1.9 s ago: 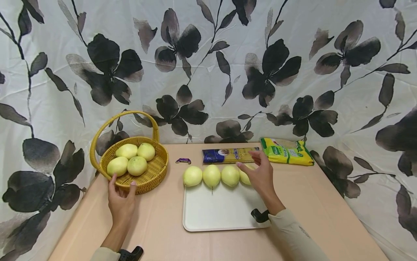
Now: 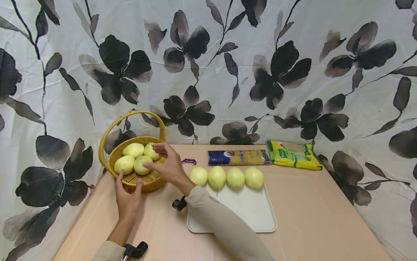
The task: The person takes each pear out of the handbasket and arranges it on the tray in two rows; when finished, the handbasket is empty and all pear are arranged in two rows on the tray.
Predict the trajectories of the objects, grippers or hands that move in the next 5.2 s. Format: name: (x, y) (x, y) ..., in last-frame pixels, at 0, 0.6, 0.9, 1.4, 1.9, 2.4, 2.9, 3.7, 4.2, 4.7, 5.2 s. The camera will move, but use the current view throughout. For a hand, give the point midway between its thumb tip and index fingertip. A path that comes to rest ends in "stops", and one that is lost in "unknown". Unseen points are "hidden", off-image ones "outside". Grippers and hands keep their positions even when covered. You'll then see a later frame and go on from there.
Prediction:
pale yellow-green pear: (143, 165) (143, 165) (143, 165) (143, 166) (143, 167) (141, 161) (146, 158) (173, 167) (193, 180) (201, 195) (200, 198)
right hand: (145, 154) (137, 157) (137, 160) (137, 164) (137, 165) (137, 159) (143, 156) (172, 167) (192, 181) (198, 195) (199, 196)

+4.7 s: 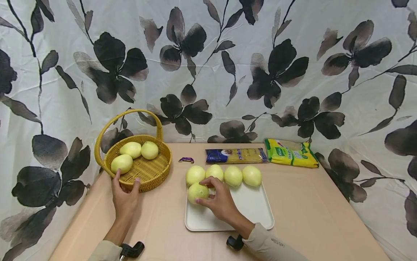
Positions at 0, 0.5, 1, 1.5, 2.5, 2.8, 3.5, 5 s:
pale yellow-green pear: (198, 194) (198, 198) (195, 213) (194, 205) (199, 193) stops
right hand: (196, 194) (197, 195) (195, 202) (192, 202) (192, 189) (176, 179) (140, 158) (141, 148)

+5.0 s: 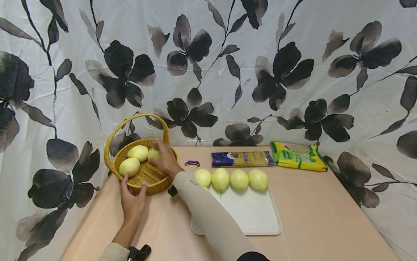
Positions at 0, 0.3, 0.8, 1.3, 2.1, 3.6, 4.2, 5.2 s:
pale yellow-green pear: (154, 154) (154, 157) (154, 156) (148, 164) (148, 168) (162, 166) (194, 178) (221, 198)
right hand: (148, 150) (149, 150) (148, 152) (145, 159) (141, 166) (158, 165) (191, 177) (218, 197)

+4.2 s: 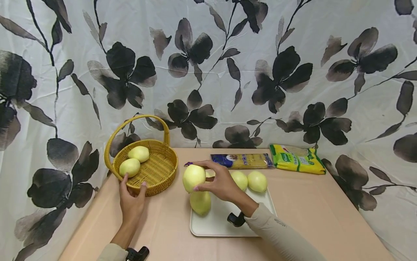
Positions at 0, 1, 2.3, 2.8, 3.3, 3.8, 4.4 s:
pale yellow-green pear: (194, 178) (221, 199) stops
right hand: (191, 177) (218, 198) (222, 201) (221, 202) (223, 199) (207, 185) (169, 173)

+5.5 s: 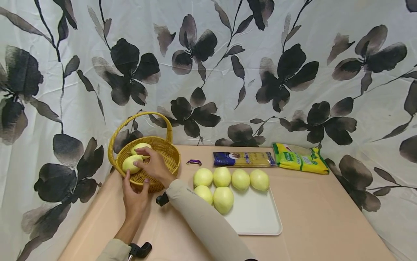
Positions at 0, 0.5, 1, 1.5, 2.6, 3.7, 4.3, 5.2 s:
pale yellow-green pear: (132, 165) (132, 165) (137, 167) (142, 170) (154, 160) (189, 170) (215, 173) (242, 188)
right hand: (131, 157) (127, 159) (134, 157) (135, 171) (148, 159) (185, 168) (213, 171) (241, 184)

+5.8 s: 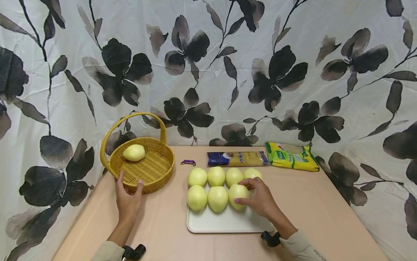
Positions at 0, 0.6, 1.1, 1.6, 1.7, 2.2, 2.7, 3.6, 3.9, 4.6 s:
right hand: (235, 194) (236, 194) (236, 184) (220, 173) (216, 171) (190, 163) (160, 157) (135, 153) (133, 154) (132, 156)

